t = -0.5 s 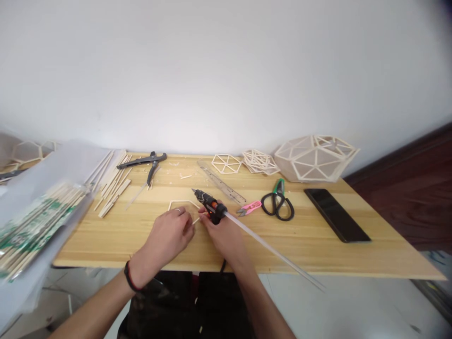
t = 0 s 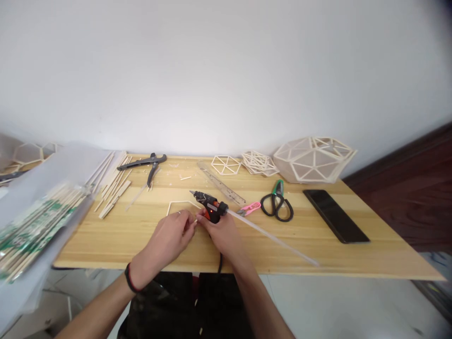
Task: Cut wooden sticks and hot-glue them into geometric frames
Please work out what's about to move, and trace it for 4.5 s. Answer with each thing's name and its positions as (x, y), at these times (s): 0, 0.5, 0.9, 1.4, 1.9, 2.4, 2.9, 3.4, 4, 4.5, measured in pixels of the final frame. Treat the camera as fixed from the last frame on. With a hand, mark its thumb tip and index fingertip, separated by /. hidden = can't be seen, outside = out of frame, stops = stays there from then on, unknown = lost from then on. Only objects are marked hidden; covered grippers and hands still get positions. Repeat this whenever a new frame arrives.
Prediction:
black hot glue gun: (210, 204) (214, 203) (208, 220) (217, 237) (218, 243) (219, 244) (218, 244) (232, 238) (219, 240) (220, 238)
left hand: (195, 222)/(190, 229) (160, 208)/(163, 206) (175, 228)/(180, 232) (174, 226)/(179, 232) (174, 224)/(178, 230) stops
right hand: (200, 214)/(199, 216) (203, 214)/(203, 217) (201, 229)/(201, 228) (206, 240)/(208, 239) (206, 246)/(210, 250) (207, 247)/(209, 251) (206, 247)/(210, 254) (215, 243)/(216, 240) (204, 244)/(205, 239) (204, 242)/(206, 238)

